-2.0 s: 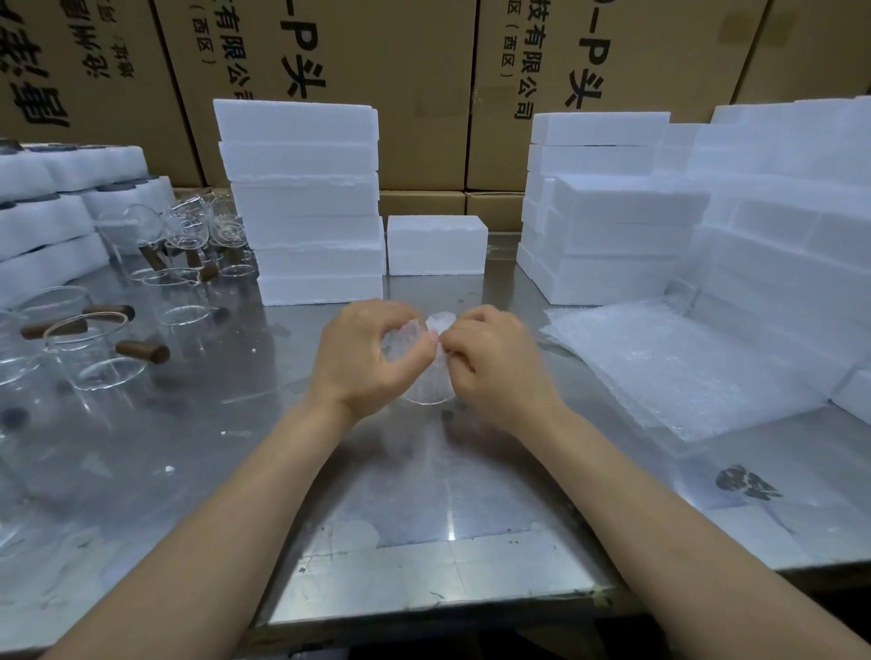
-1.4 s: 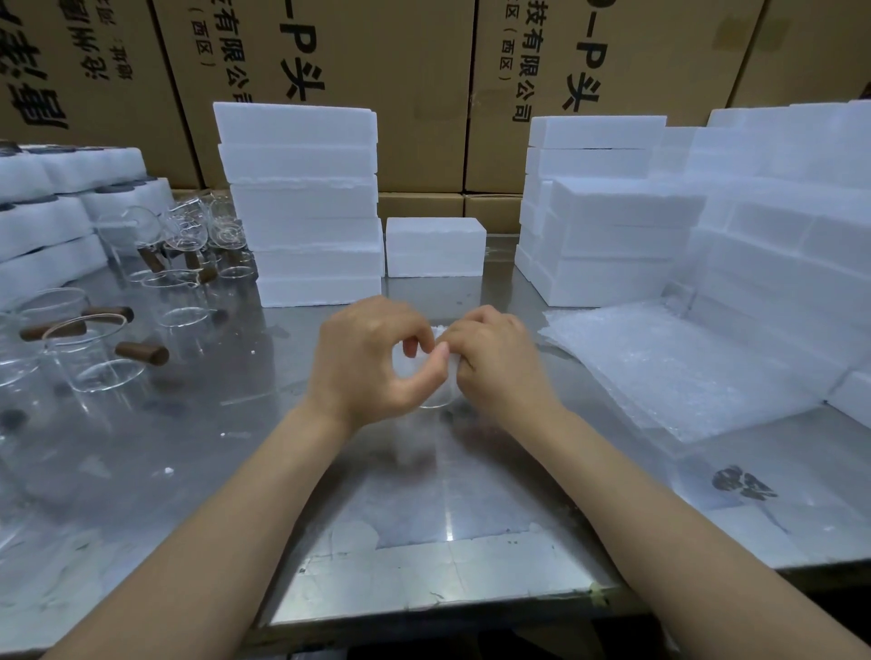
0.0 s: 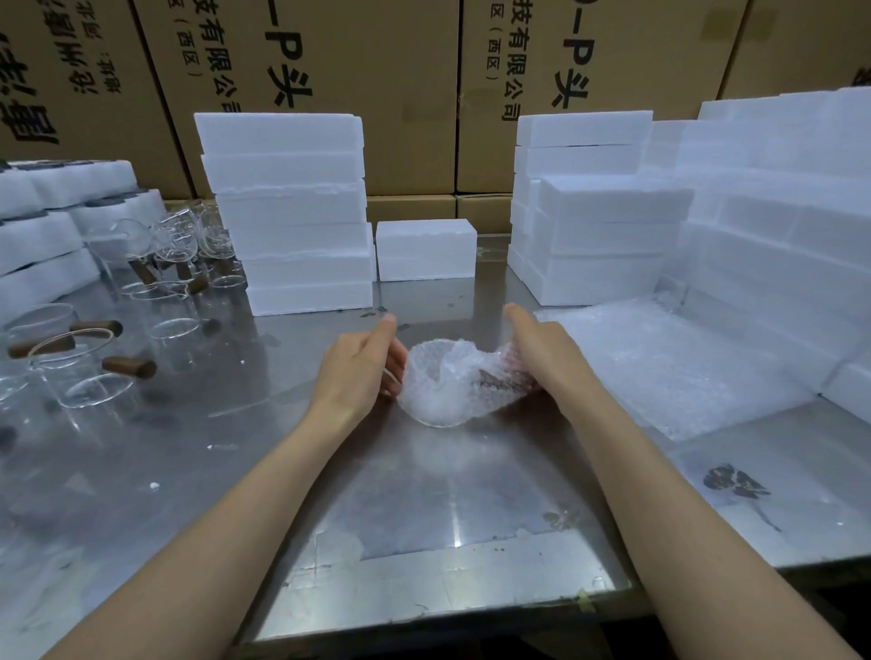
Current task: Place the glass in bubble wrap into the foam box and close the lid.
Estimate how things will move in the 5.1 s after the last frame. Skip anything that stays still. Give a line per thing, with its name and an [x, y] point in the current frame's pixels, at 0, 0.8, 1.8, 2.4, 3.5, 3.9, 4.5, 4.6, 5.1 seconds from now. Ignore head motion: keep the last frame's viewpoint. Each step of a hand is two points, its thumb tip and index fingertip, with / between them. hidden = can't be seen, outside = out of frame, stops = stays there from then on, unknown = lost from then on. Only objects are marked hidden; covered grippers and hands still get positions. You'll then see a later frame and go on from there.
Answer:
white foam box base: [426, 267] [426, 267] [439, 256] [439, 255] [445, 283] [441, 311] [438, 329] stops
white foam box lid: [426, 237] [426, 237] [439, 230] [440, 231] [448, 253] [446, 274] [445, 295] [446, 296] [461, 256]
left hand: [386, 311]/[406, 365] [412, 287]/[403, 277] [412, 276]/[389, 263] [414, 275]/[397, 265] [413, 306]/[408, 293] [418, 337]/[409, 309] [386, 342]/[358, 321] [385, 331]/[357, 302] [401, 309]/[382, 248]
right hand: [511, 308]/[510, 349] [488, 271]/[490, 259] [486, 266]/[495, 254] [491, 265]/[498, 249] [506, 290]/[497, 283] [512, 320]/[506, 306] [538, 307]/[521, 335] [538, 294]/[521, 324] [533, 271]/[526, 276]

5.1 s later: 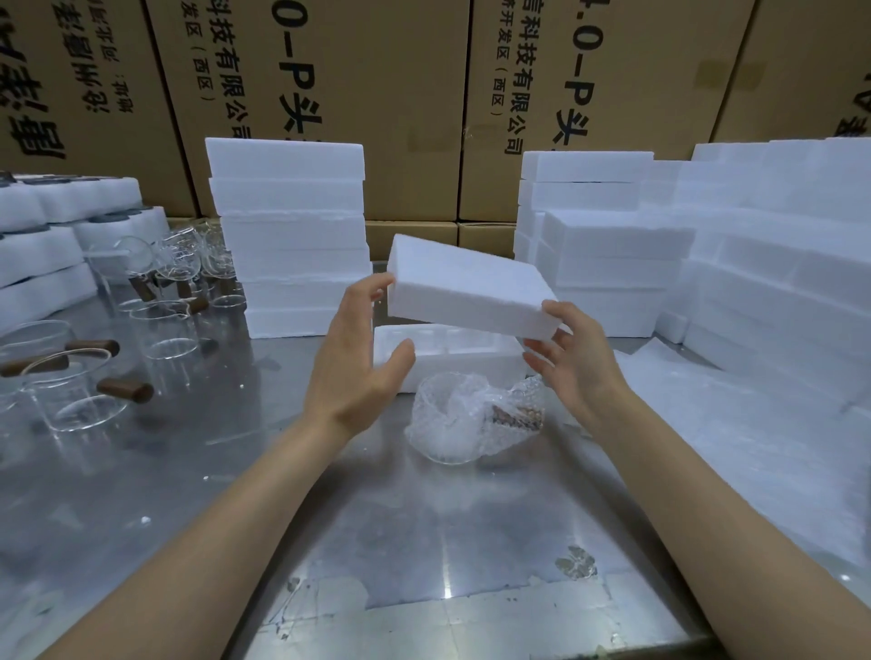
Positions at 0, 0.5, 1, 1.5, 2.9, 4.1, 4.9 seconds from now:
bubble-wrapped glass cup: [467, 418] [467, 418] [471, 397] [412, 306] [438, 333] hidden hidden
white foam box base: [450, 358] [450, 358] [450, 358] [450, 358] [450, 358] [453, 378] [451, 382]
white foam box lid: [471, 287] [508, 273] [544, 249] [520, 254] [475, 281] [452, 323] [452, 328]
left hand: [411, 339]/[393, 277] [458, 369]/[437, 283] [492, 415]/[477, 353] [432, 322]/[388, 276] [414, 321]/[392, 276] [399, 308]/[388, 297] [394, 315]/[386, 308]
right hand: [541, 304]/[534, 309] [569, 302]/[546, 308] [580, 307]/[540, 307] [570, 304]/[532, 315] [553, 287]/[536, 310] [525, 300]/[526, 326] [519, 320]/[510, 325]

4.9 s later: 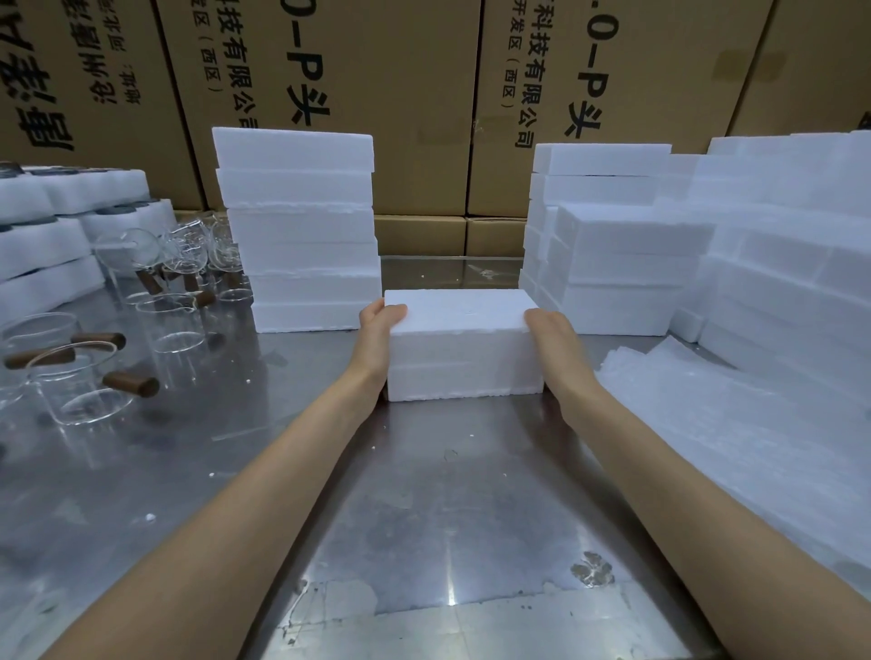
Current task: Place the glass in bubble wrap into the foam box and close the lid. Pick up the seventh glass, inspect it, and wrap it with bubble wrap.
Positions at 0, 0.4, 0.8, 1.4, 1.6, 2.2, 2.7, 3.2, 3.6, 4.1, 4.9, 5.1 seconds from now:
white foam box base: [464, 380] [467, 379] [463, 386] [465, 388] [465, 390] [484, 378] [539, 261] [661, 182] [643, 202] [635, 202] [644, 201] [644, 201]
white foam box lid: [461, 324] [462, 324] [458, 326] [465, 329] [467, 328] [485, 319] [539, 204] [663, 134] [646, 158] [641, 161] [650, 160] [650, 160]
left hand: [403, 310]/[395, 303] [416, 307]/[403, 312] [421, 295]/[417, 312] [421, 305]/[427, 314] [424, 303]/[431, 312] [441, 306]/[436, 323] [487, 172]/[501, 194] [595, 113]/[602, 164] [595, 139]/[609, 175] [605, 187]/[571, 185] [504, 371]/[472, 326] [465, 399]/[453, 344]
right hand: [532, 316]/[522, 321] [533, 313]/[521, 317] [529, 317]/[525, 317] [523, 314]/[516, 316] [522, 306]/[519, 315] [540, 295]/[532, 307] [618, 196]/[617, 199] [742, 107]/[733, 129] [723, 132]/[703, 155] [728, 139]/[733, 175] [543, 351]/[527, 346] [478, 386]/[463, 391]

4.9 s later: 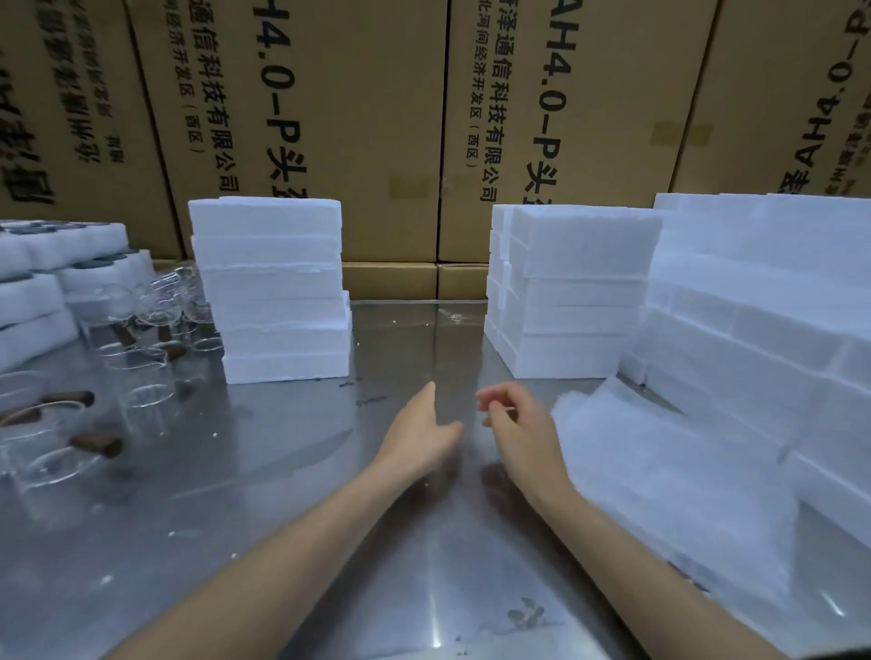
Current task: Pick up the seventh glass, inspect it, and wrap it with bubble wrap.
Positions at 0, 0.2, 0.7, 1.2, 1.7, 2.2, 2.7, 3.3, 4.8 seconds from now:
glass cup with wooden handle: [45, 445] [45, 445] [45, 445] [40, 449] [211, 421] [392, 391] [372, 401] [357, 420] [367, 411]
left hand: [459, 421]/[431, 377] [423, 449]/[413, 395] [286, 421]/[265, 382] [167, 449]/[97, 403] [305, 425]/[282, 363] [428, 456]/[434, 367] [411, 407]/[364, 336] [402, 392]/[366, 394] [412, 423]/[375, 375]
right hand: [493, 402]/[476, 399] [433, 437]/[418, 443] [436, 433]/[423, 442] [437, 431]/[422, 443] [435, 431]/[420, 441] [401, 424]/[409, 442] [404, 423]/[399, 447] [385, 440]/[397, 457] [398, 428]/[393, 452]

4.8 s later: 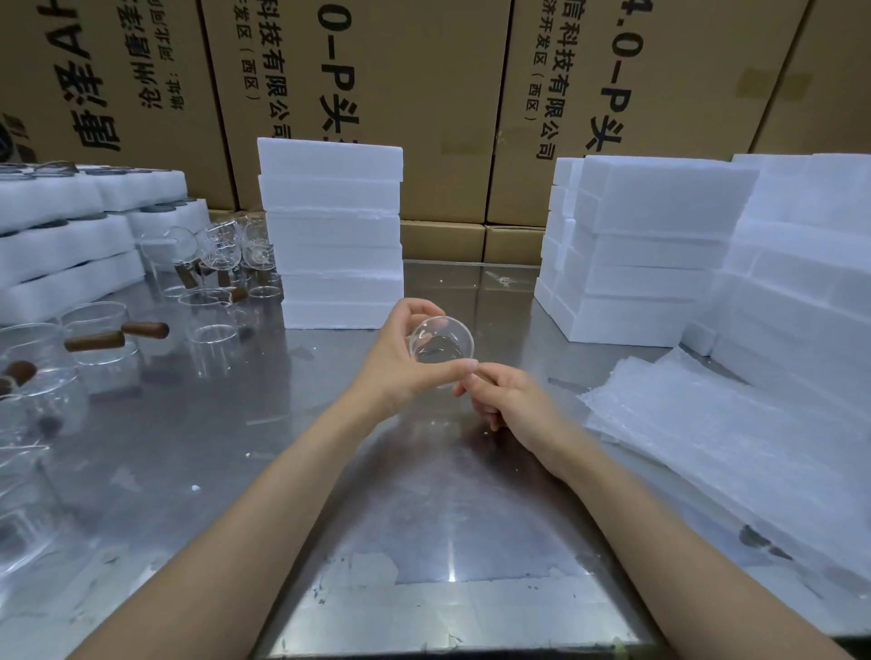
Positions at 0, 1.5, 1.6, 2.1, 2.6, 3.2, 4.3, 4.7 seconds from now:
glass cup with wooden handle: [441, 348] [461, 336] [462, 337] [436, 350] [464, 331] [455, 333] [439, 358] [446, 347]
left hand: [479, 367]/[442, 318] [496, 348]/[457, 292] [501, 357]/[469, 291] [445, 307]/[446, 321] [439, 324]/[456, 296] [477, 358]/[449, 306] [467, 354]/[467, 365] [467, 350]/[476, 339]
right hand: [461, 374]/[457, 396] [502, 333]/[484, 369] [499, 333]/[496, 379] [471, 349]/[452, 386] [496, 337]/[477, 371] [487, 342]/[465, 375] [457, 369]/[461, 395] [476, 346]/[498, 390]

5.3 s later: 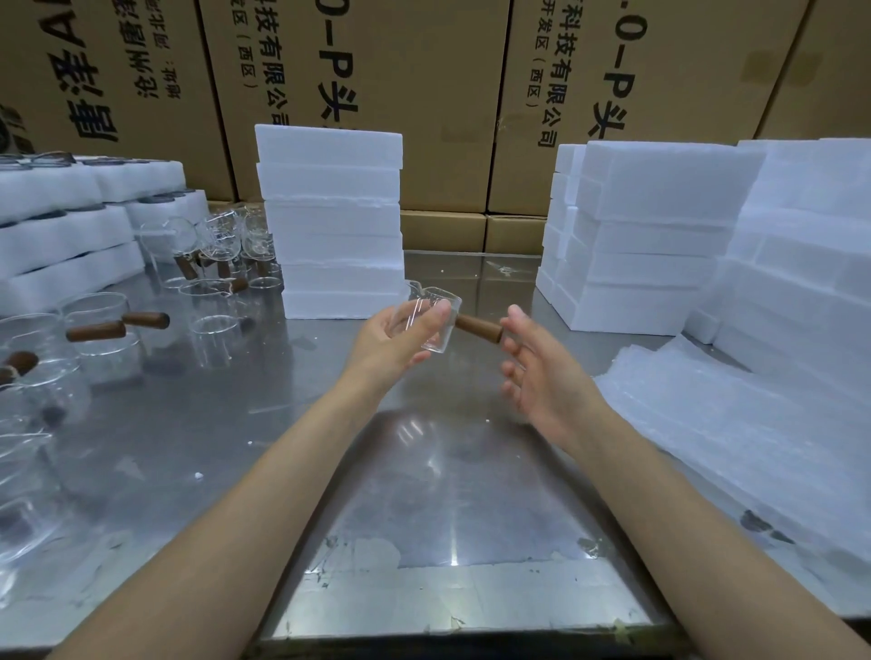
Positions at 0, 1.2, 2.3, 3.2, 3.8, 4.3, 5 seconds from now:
glass cup with wooden handle: [426, 317] [462, 328] [480, 321] [481, 321] [475, 318] [466, 322] [464, 318]
left hand: [443, 303]/[439, 304] [463, 351]/[458, 277] [466, 343]/[459, 288] [473, 351]/[454, 281] [476, 348]/[456, 279] [462, 343]/[459, 283] [470, 328]/[451, 302]
right hand: [508, 306]/[498, 325] [472, 337]/[512, 307] [465, 339]/[486, 321] [480, 326]/[478, 319] [501, 311]/[456, 324] [468, 337]/[478, 319] [480, 326]/[463, 320]

